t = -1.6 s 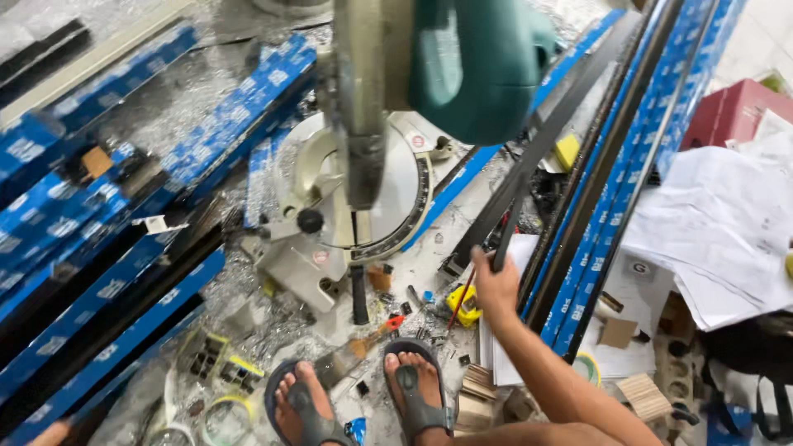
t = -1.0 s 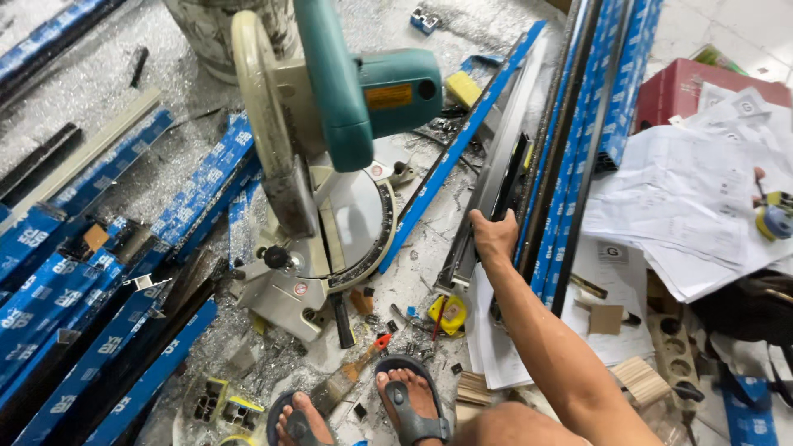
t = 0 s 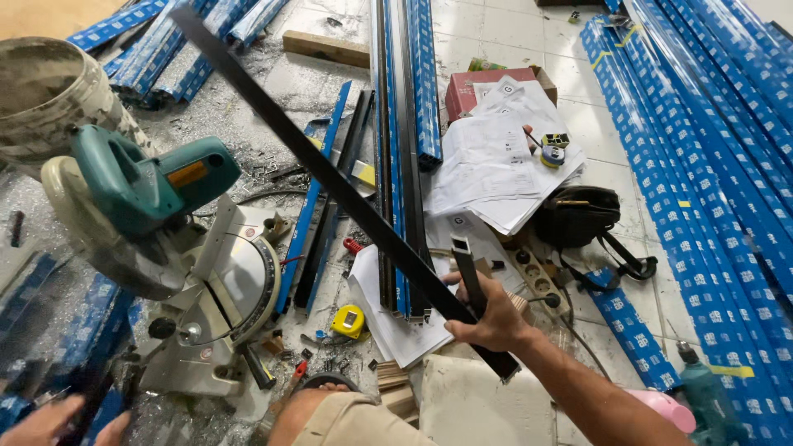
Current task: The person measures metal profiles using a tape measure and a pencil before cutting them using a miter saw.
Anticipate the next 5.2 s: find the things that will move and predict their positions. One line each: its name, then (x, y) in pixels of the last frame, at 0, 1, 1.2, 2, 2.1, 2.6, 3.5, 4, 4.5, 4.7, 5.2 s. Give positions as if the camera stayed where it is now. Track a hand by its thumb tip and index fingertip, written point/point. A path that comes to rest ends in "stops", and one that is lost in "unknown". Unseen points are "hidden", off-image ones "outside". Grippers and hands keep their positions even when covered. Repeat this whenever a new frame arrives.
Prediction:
blue-filmed black metal profile: (84, 415) outside outside (222, 430) (225, 426) (222, 442) outside outside outside outside outside
pair of black metal profiles: (365, 217) (387, 200) (360, 264) (365, 221) (365, 221) (365, 221) hidden hidden hidden hidden hidden
teal and grey miter saw: (174, 242) (174, 242) (174, 242) (174, 242) (174, 242) (174, 242) (174, 242) (174, 242) (163, 240) (172, 247) (186, 269)
left hand: (145, 403)/(122, 408) outside outside (254, 422)/(229, 417) (253, 421)/(229, 418) (243, 439)/(222, 435) outside (167, 390)/(136, 393) (171, 371)/(137, 381) (173, 372)/(141, 379) (172, 370)/(148, 376)
right hand: (447, 324)/(450, 289) (388, 240)/(385, 238) (348, 281)/(346, 275) (275, 322)/(283, 330) (272, 328)/(281, 337) (238, 372)/(248, 346) (249, 359)/(236, 337) (139, 248)/(119, 199) (88, 208)/(45, 166) (130, 272)/(63, 199) (175, 314)/(125, 282)

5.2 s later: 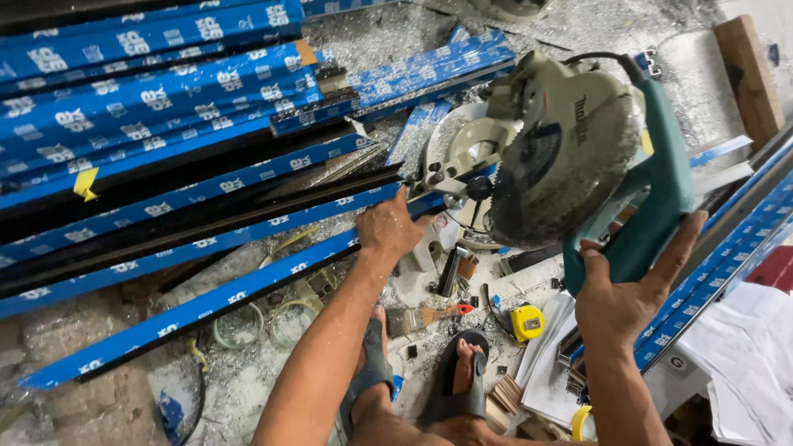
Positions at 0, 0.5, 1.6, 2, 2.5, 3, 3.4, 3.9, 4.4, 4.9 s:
blue-filmed black metal profile: (254, 284) (249, 284) (249, 285) (251, 284) (261, 279) (266, 279) (266, 275) (270, 272) (268, 277) (266, 279)
teal and grey miter saw: (558, 167) (554, 166) (552, 166) (554, 165) (590, 139) (610, 110) (610, 110) (610, 110) (610, 110) (599, 125)
right hand: (596, 242)/(703, 216) (596, 243)/(687, 224) (595, 246)/(687, 226) (596, 244)/(687, 226) (719, 177)/outside (564, 190)/(567, 167) (483, 211)/(495, 212) (468, 197)/(485, 182) (523, 170)/(533, 144) (763, 111)/outside

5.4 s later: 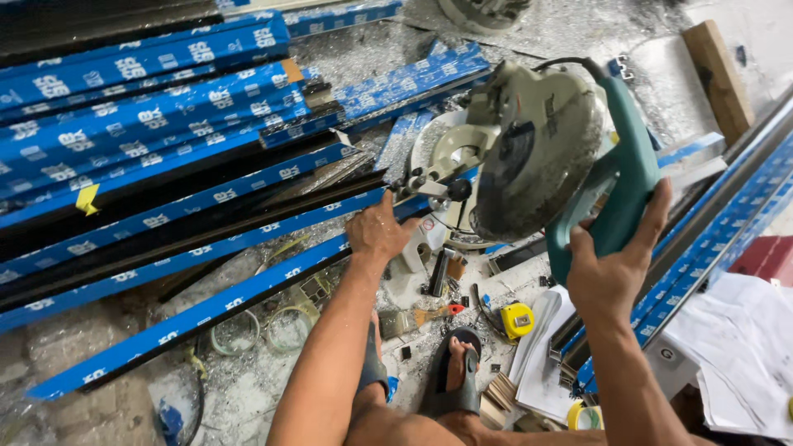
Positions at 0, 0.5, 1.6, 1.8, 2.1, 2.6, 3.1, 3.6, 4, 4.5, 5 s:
blue-filmed black metal profile: (252, 290) (248, 291) (249, 291) (249, 292) (248, 293) (249, 293) (249, 292) (246, 293) (249, 291) (258, 283) (269, 280)
teal and grey miter saw: (535, 161) (524, 161) (520, 165) (518, 165) (516, 167) (514, 169) (509, 171) (503, 172) (554, 143) (561, 128) (452, 182)
left hand: (421, 219)/(388, 192) (420, 219)/(388, 194) (417, 222)/(387, 195) (418, 221)/(386, 194) (417, 221)/(386, 195) (417, 223)/(388, 198) (416, 223)/(387, 201) (413, 228)/(391, 212) (419, 220)/(383, 190) (420, 221)/(381, 190) (415, 215)/(386, 211)
right hand: (585, 224)/(672, 179) (567, 233)/(646, 197) (559, 240)/(632, 207) (557, 244)/(628, 211) (547, 246)/(617, 218) (536, 254)/(599, 230) (529, 256)/(589, 235) (503, 258)/(570, 244) (650, 155)/(780, 72) (678, 104)/(760, 27) (458, 217)/(462, 188)

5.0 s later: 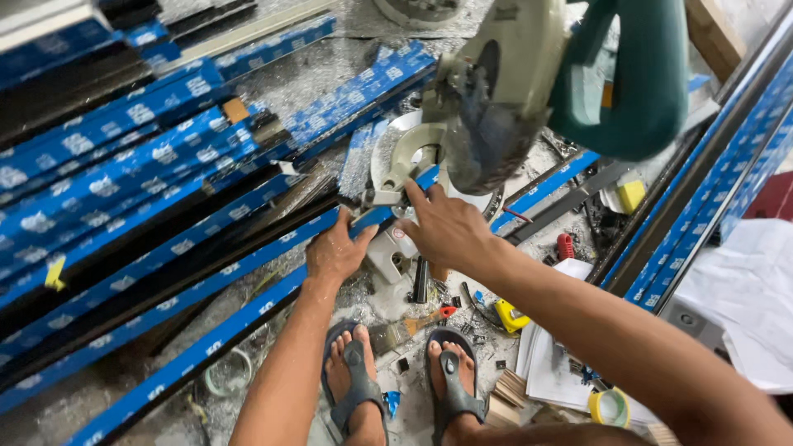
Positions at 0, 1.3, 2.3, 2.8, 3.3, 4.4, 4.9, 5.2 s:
blue-filmed black metal profile: (248, 317) (258, 353) (301, 315) (301, 315) (301, 315) (299, 317) (306, 312) (265, 333)
left hand: (377, 228)/(351, 228) (395, 307)/(378, 285) outside (136, 424)/(163, 421) (142, 420)/(166, 420) (259, 366)/(229, 363) (263, 360)/(233, 359) (256, 365)/(226, 347)
right hand: (403, 226)/(404, 196) (508, 339)/(501, 305) unknown

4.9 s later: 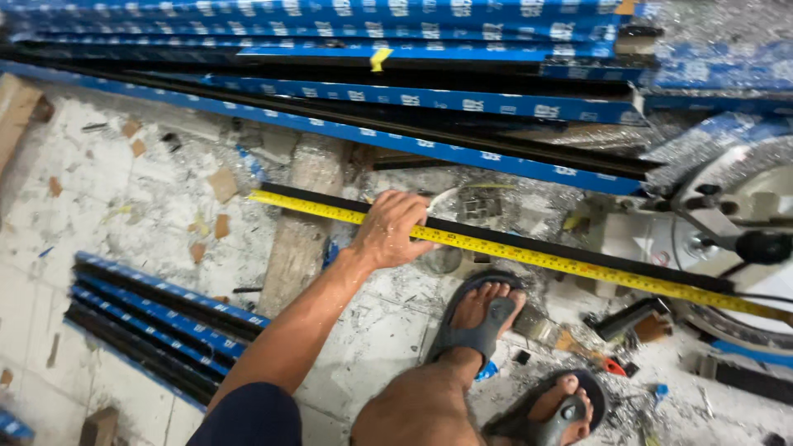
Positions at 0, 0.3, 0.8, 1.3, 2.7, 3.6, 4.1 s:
blue-filmed black metal profile: (489, 237) (446, 223) (455, 224) (456, 224) (488, 236) (502, 223) (491, 211)
red pencil: outside outside outside outside outside outside (748, 445)
left hand: (436, 245)/(420, 224) (428, 243)/(420, 210) (424, 245)/(419, 207) (423, 247)/(417, 208) (532, 283)/(528, 229) (601, 242)/(568, 226) (627, 233)/(586, 197)

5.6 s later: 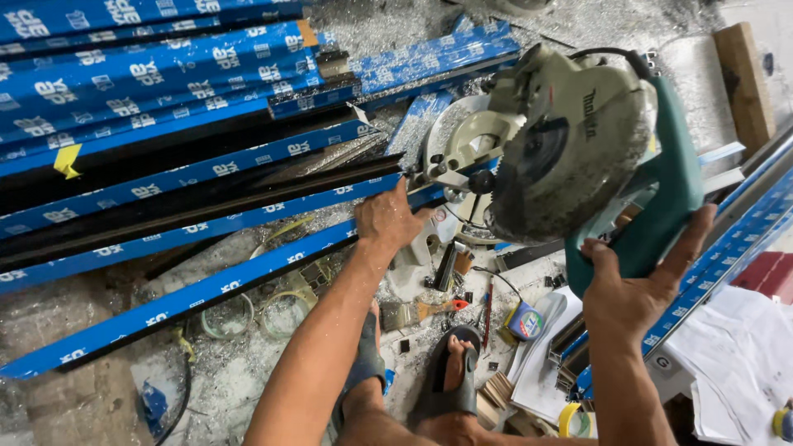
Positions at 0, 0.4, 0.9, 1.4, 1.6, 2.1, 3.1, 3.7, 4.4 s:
blue-filmed black metal profile: (248, 275) (250, 271) (249, 272) (248, 273) (249, 276) (282, 259) (272, 266) stops
teal and grey miter saw: (560, 161) (558, 162) (556, 162) (557, 161) (558, 162) (572, 161) (613, 115) (613, 115) (609, 120)
right hand: (597, 241)/(711, 209) (598, 238)/(698, 219) (601, 242)/(696, 220) (597, 243)/(700, 219) (597, 242)/(702, 220) (636, 239)/(752, 201) (486, 213)/(493, 202) (466, 192)/(484, 180) outside

